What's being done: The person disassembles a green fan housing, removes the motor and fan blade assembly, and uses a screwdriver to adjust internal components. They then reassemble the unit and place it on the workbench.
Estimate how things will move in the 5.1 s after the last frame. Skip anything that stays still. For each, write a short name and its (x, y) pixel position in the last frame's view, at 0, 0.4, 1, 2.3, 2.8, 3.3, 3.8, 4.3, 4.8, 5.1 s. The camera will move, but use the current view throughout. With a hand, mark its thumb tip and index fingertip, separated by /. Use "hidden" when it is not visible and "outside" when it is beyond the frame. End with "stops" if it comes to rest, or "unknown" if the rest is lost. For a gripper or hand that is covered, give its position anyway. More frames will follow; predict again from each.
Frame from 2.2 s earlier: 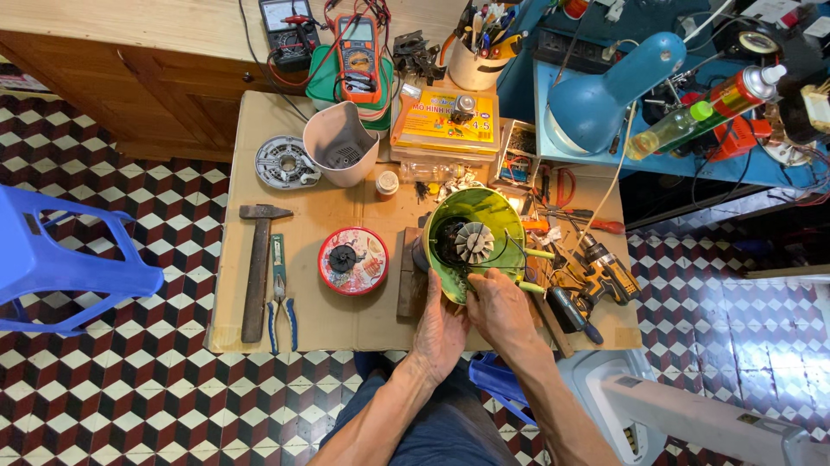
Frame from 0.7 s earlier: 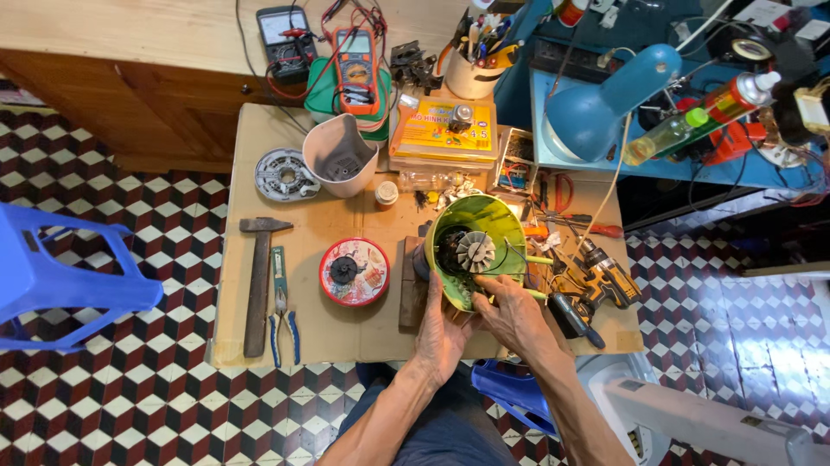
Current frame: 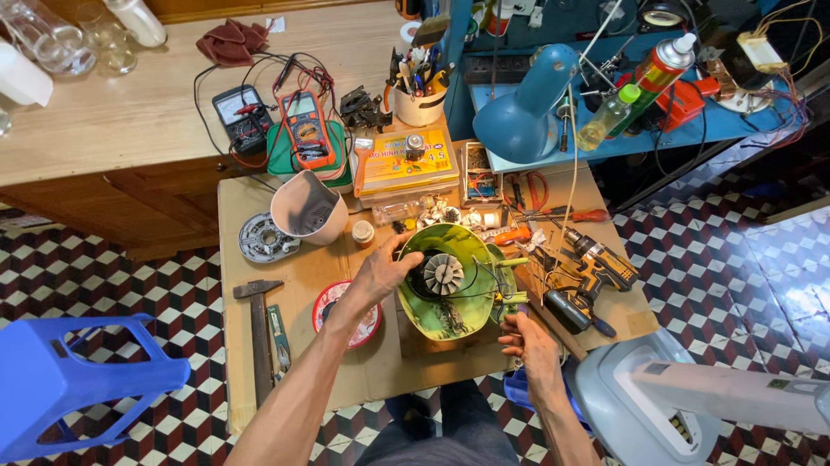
green housing with motor and fan: (446, 281) (442, 281) (439, 286) (446, 276) (440, 265) (442, 257) (452, 246) (458, 245) (474, 251) (475, 252)
green vented base cover: (504, 285) (502, 285) (493, 291) (499, 220) (463, 190) (483, 182) (487, 180) (494, 176) (509, 182) (515, 185)
left hand: (417, 259)/(410, 234) (418, 261)/(416, 239) (414, 265)/(417, 247) (418, 278)/(412, 289) (422, 276)/(411, 277) (428, 267)/(411, 260) (433, 256)/(425, 257) (440, 258)/(436, 262) (458, 259)/(443, 250) (458, 258)/(447, 254)
right hand: (524, 317)/(506, 318) (534, 315)/(524, 316) (510, 313)/(500, 311) (494, 251)/(484, 247) (474, 216)/(467, 212) (491, 209)/(485, 196) (490, 202)/(470, 202) (487, 208)/(464, 212) (507, 212)/(480, 216) (512, 213)/(488, 216)

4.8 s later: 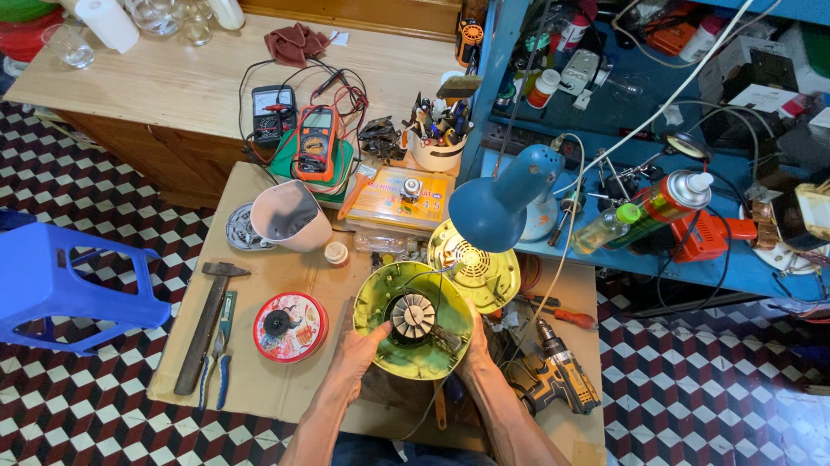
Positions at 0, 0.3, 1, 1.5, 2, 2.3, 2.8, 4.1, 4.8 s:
green vented base cover: (473, 264) (480, 268) (503, 248) (493, 251) (500, 251) (488, 247) (485, 253) stops
left hand: (389, 323)/(386, 307) (391, 322)/(391, 312) (389, 322)/(380, 308) (389, 319)/(384, 307) (390, 318)/(390, 314) (388, 318)/(385, 312) (388, 316)/(382, 310) (390, 304)/(379, 282) (389, 316)/(382, 279)
right hand: (461, 293)/(433, 287) (467, 296)/(444, 289) (505, 280)/(501, 269) (498, 279)/(491, 271) (493, 285)/(490, 270) (489, 277)/(484, 264) (493, 278)/(482, 270) (498, 274)/(485, 269) (493, 328)/(488, 315)

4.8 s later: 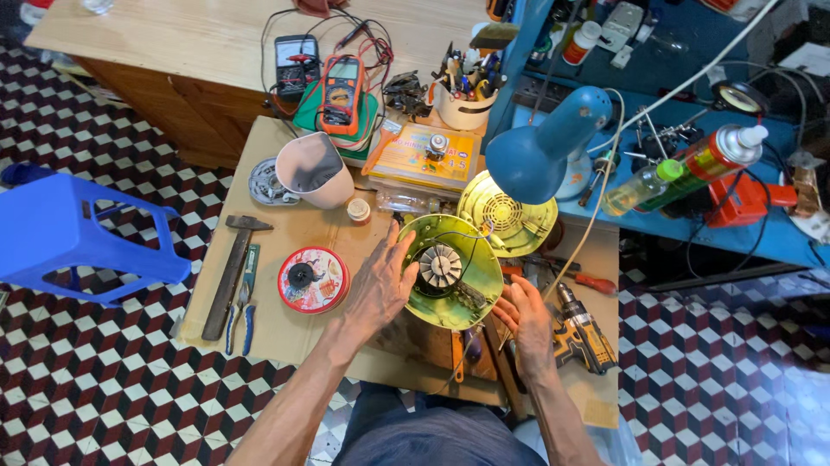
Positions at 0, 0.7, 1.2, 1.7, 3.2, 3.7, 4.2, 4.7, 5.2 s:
left hand: (416, 269)/(410, 232) (411, 275)/(415, 239) (386, 298)/(388, 287) (404, 309)/(445, 294) (398, 307)/(449, 293) (397, 309)/(449, 293) (402, 305)/(451, 293) (451, 312)/(472, 308) (458, 324)/(464, 309)
right hand: (517, 287)/(511, 276) (467, 310)/(480, 291) (471, 305)/(481, 291) (477, 280)/(484, 273) (461, 304)/(481, 300) (465, 303)/(480, 303) (465, 310)/(476, 295) (465, 303)/(462, 286) (472, 302)/(466, 286)

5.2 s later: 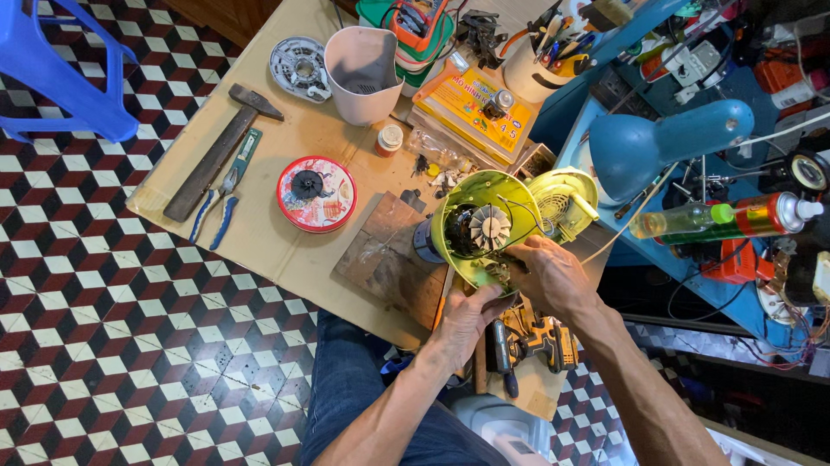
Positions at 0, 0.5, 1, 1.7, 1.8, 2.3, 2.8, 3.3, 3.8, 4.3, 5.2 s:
left hand: (495, 287)/(501, 275) (501, 292)/(506, 284) (503, 293)/(506, 277) (509, 291)/(512, 282) (509, 291)/(513, 284) (506, 287)/(514, 285) (503, 287)/(511, 287) (509, 283)/(518, 284) (510, 285)/(518, 283) stops

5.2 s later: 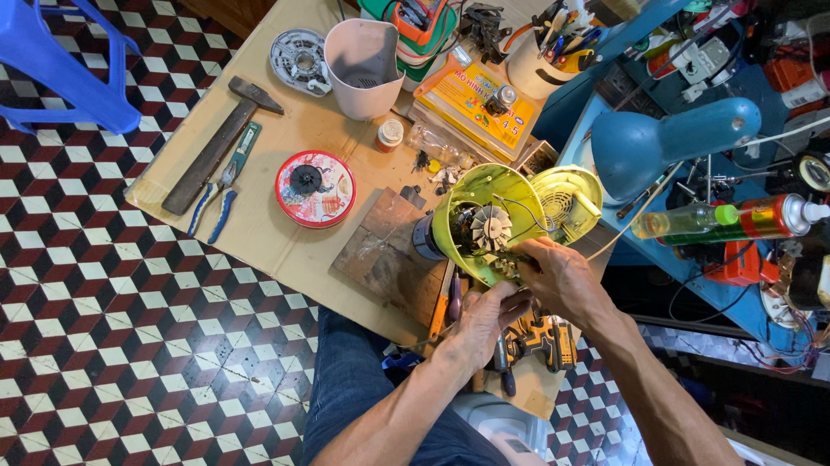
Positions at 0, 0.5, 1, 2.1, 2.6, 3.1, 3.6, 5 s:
left hand: (513, 287)/(519, 284) (509, 287)/(518, 284) (507, 289)/(514, 288) (509, 290)/(515, 289) (506, 285)/(514, 283) (496, 279)/(501, 276) (494, 277)/(499, 270) (446, 247)/(491, 241)
right hand: (521, 265)/(514, 250) (550, 276)/(538, 242) (564, 275)/(552, 258) (518, 263)/(520, 250) (520, 265)/(517, 245) (520, 265)/(517, 246) (514, 265)/(511, 247) (513, 264)/(510, 248)

